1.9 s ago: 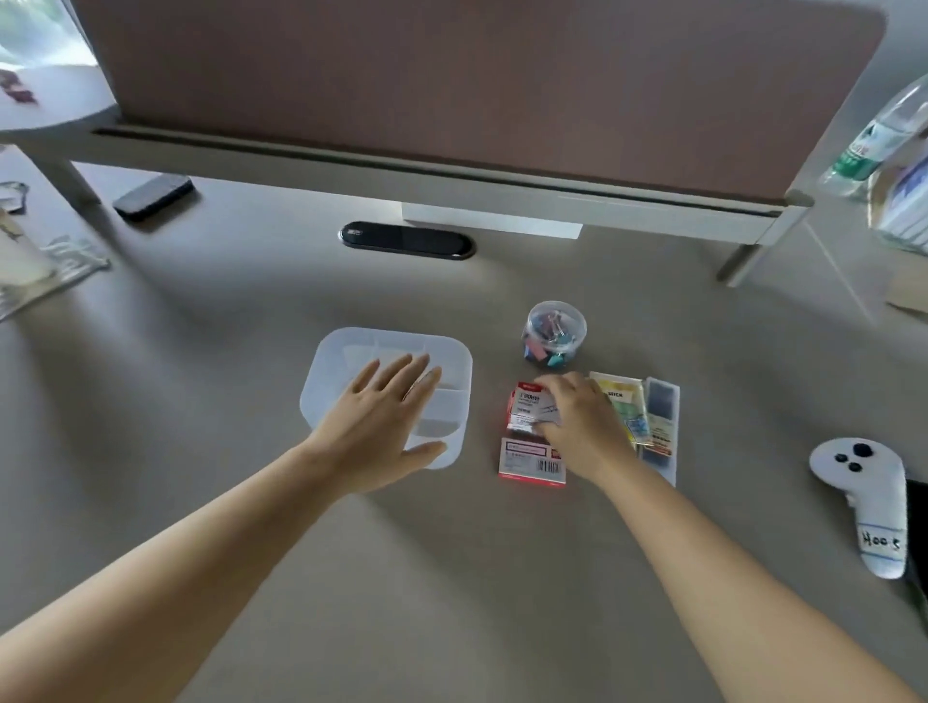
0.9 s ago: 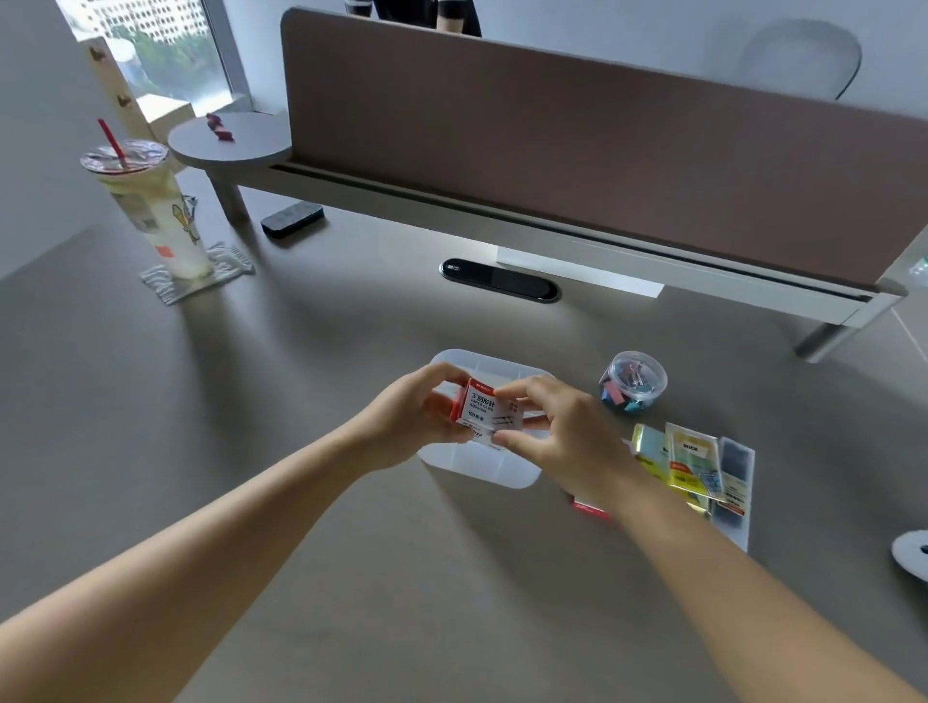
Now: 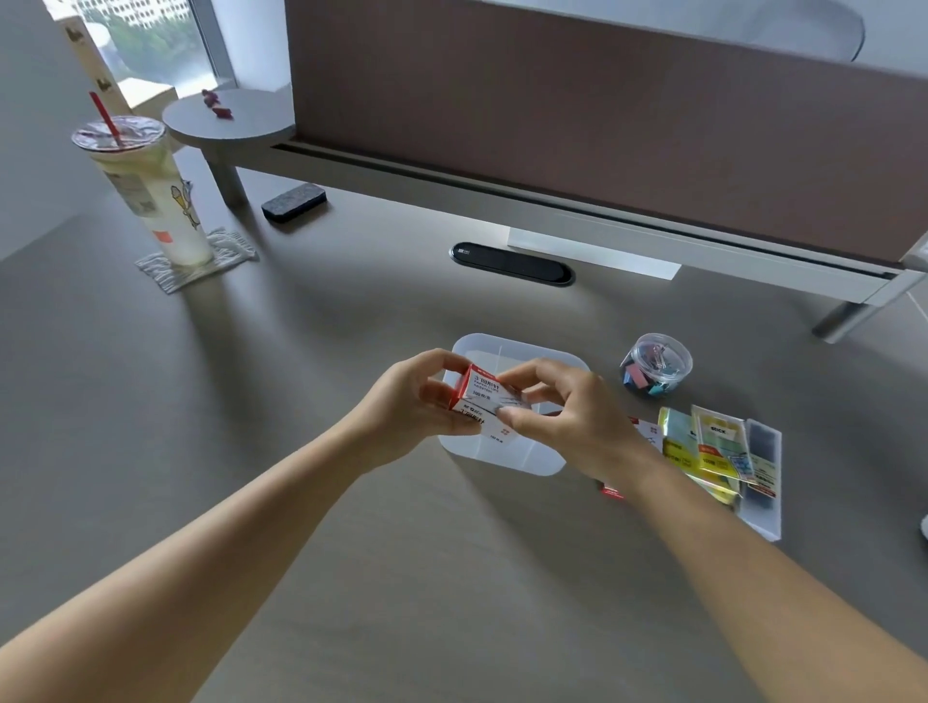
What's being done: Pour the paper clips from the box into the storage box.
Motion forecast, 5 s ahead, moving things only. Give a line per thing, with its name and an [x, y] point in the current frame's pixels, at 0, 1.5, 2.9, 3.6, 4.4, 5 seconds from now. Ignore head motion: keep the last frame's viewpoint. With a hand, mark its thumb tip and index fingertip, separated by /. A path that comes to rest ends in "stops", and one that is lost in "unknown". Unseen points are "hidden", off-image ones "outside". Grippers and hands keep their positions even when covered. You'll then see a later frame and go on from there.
red and white paper clip box: [489, 401] [448, 442] [482, 369] [483, 368] [480, 372] [477, 377]
left hand: [478, 427]/[482, 375] [441, 450]/[448, 425] [470, 380]/[471, 344] [469, 378]/[464, 346] [458, 378]/[464, 353] [459, 373]/[465, 363]
right hand: [488, 407]/[491, 387] [454, 410]/[470, 416] [496, 364]/[494, 349] [494, 367]/[492, 348] [492, 374]/[489, 363] [484, 380]/[477, 363]

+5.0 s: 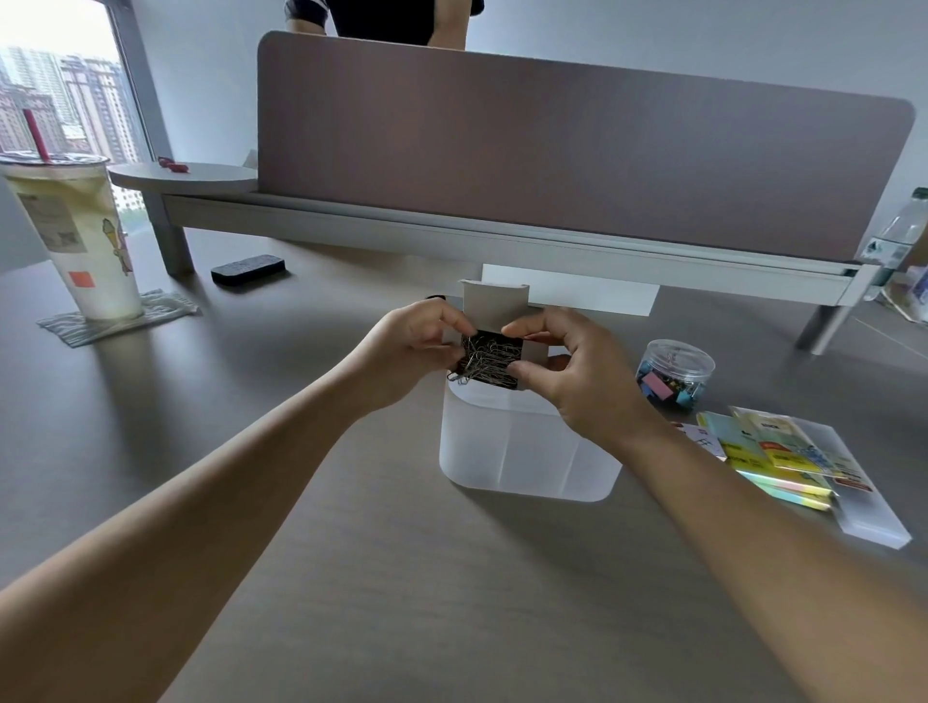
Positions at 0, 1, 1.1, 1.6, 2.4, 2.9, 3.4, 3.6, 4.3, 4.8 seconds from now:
left hand: [468, 357]/[475, 340] [457, 363]/[475, 325] [459, 365]/[475, 324] [463, 366]/[475, 327] [464, 370]/[475, 331] [458, 362]/[475, 325] [458, 364]/[468, 328] [461, 362]/[470, 326] [458, 363]/[463, 325] [452, 364]/[462, 328]
right hand: [502, 357]/[493, 330] [501, 372]/[500, 335] [503, 371]/[501, 335] [502, 370]/[499, 334] [505, 371]/[500, 333] [499, 371]/[495, 329] [491, 383]/[487, 334] [491, 381]/[488, 326] [508, 373]/[486, 330] [512, 370]/[487, 332]

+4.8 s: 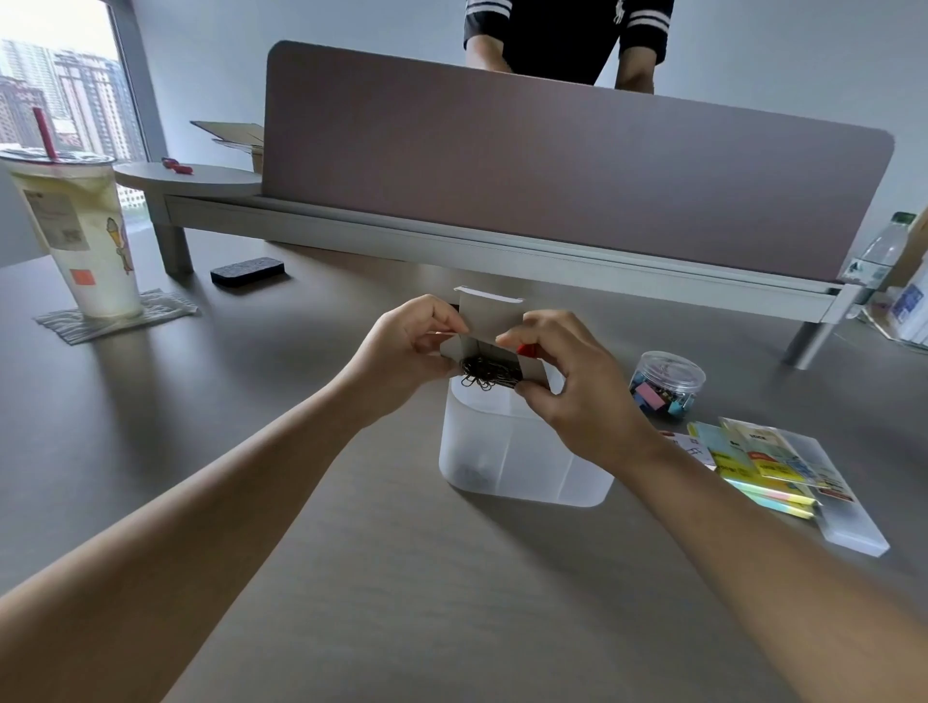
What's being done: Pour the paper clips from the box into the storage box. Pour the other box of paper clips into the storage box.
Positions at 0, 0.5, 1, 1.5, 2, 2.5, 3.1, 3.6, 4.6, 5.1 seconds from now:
red and white paper clip box: [489, 352] [488, 348] [487, 339] [399, 440] [304, 458] [286, 450] stops
red and white paper clip box: [692, 449] [692, 449] [692, 449] [692, 449] [692, 449] [692, 449] [682, 458] [691, 443] [553, 544] [542, 529]
left hand: [454, 370]/[466, 335] [456, 369]/[462, 334] [471, 375]/[476, 308] [410, 469]/[371, 405] [312, 482]/[262, 444] [463, 564]/[446, 494] [665, 611]/[622, 532] [645, 589]/[615, 510] [537, 560]/[550, 509] [531, 551]/[543, 500]
right hand: [513, 377]/[490, 340] [511, 372]/[491, 341] [508, 346]/[507, 301] [512, 499]/[490, 430] [428, 586]/[419, 511] [550, 614]/[542, 548] [693, 460]/[686, 413] [677, 456]/[696, 402] [574, 563]/[554, 514] [567, 544]/[539, 500]

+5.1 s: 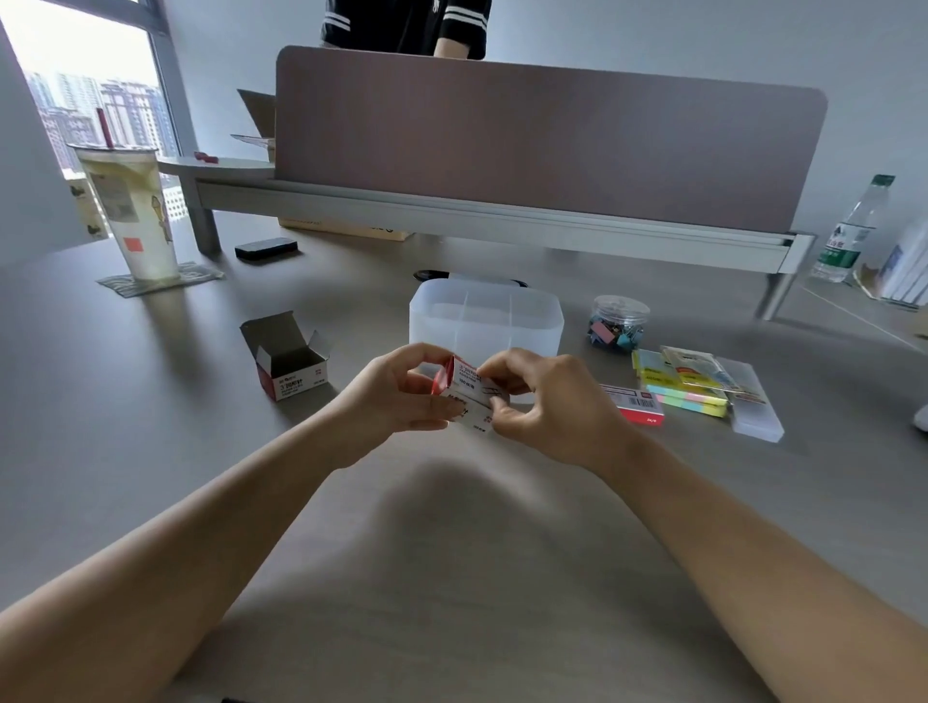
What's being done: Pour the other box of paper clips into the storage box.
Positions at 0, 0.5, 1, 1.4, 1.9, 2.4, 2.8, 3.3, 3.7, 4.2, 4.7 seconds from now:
red and white paper clip box: [470, 393] [458, 380] [439, 334] [419, 285] [433, 265] [452, 274] [458, 279] [451, 281] stops
left hand: [460, 407]/[466, 366] [444, 386]/[454, 354] [420, 345]/[433, 318] [404, 298]/[410, 269] [421, 284]/[419, 253] [447, 278]/[440, 251] [439, 282]/[446, 252] [423, 296]/[445, 257] [425, 299]/[437, 260] stops
right hand: [485, 398]/[467, 372] [485, 363]/[457, 348] [494, 290]/[459, 293] [418, 252]/[424, 254] [456, 246]/[433, 231] [462, 265]/[458, 241] [469, 275]/[465, 248] [461, 277]/[455, 246] [455, 283]/[450, 250] [450, 294]/[448, 248] [455, 306]/[438, 256]

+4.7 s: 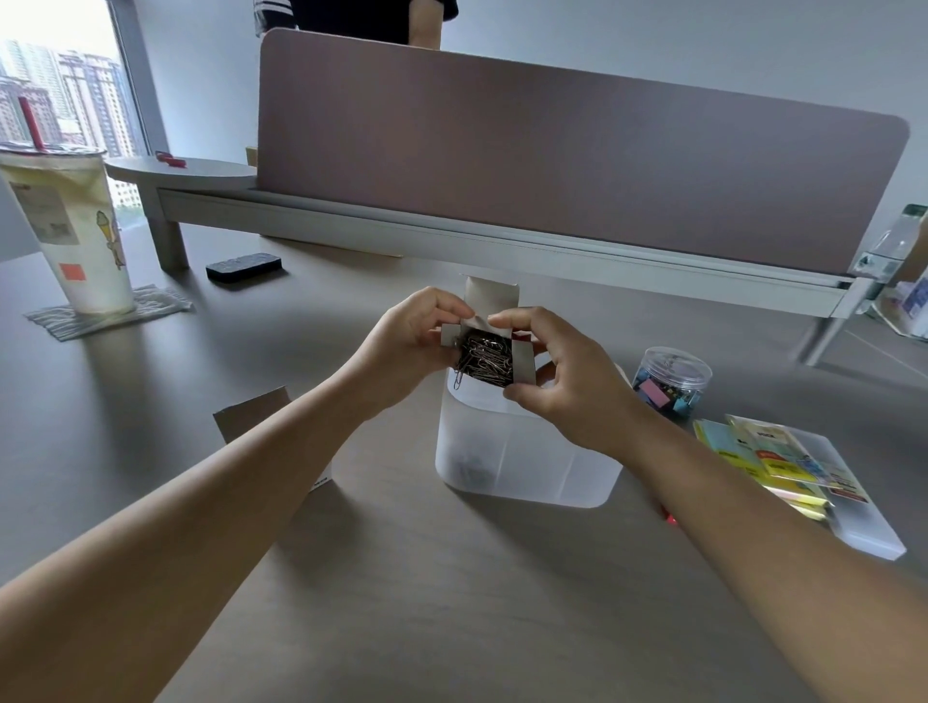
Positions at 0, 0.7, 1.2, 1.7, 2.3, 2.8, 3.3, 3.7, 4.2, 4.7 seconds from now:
red and white paper clip box: [489, 352] [492, 353] [490, 353] [489, 354] [492, 349] [490, 349] [490, 339] [490, 339] [491, 339] [494, 332]
right hand: [501, 384]/[481, 318] [508, 379]/[486, 318] [507, 381]/[482, 319] [509, 382]/[481, 320] [517, 376]/[484, 315] [512, 379]/[483, 316] [508, 365]/[491, 295] [524, 370]/[489, 301] [523, 373]/[486, 305] [508, 362]/[503, 288]

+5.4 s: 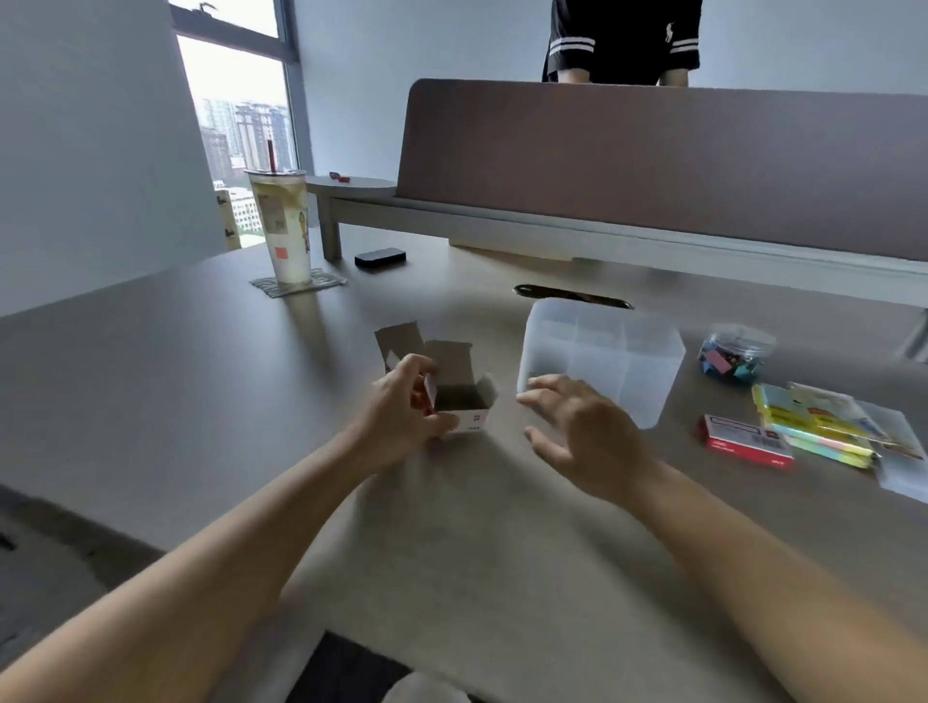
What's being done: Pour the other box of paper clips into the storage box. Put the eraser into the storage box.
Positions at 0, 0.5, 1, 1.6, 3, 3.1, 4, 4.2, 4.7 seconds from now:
red and white paper clip box: [455, 401] [408, 374] [400, 372] stops
eraser in red and white barcode sleeve: [747, 441] [747, 441] [747, 441] [732, 441] [657, 438] [656, 436] [654, 434] [651, 436] [657, 455]
left hand: [458, 410]/[439, 360] [410, 386]/[387, 355] [504, 445]/[497, 389] [650, 494]/[639, 448] [624, 462]/[637, 412] [624, 463]/[637, 414] [630, 459]/[637, 411] [634, 464]/[644, 412] [634, 479]/[642, 417]
right hand: [521, 423]/[517, 390] [502, 456]/[497, 417] [587, 484]/[581, 453] [727, 454]/[743, 410] [675, 457]/[717, 468] [674, 456]/[713, 456] [677, 449]/[699, 441] [676, 448]/[687, 440] [645, 479]/[651, 416]

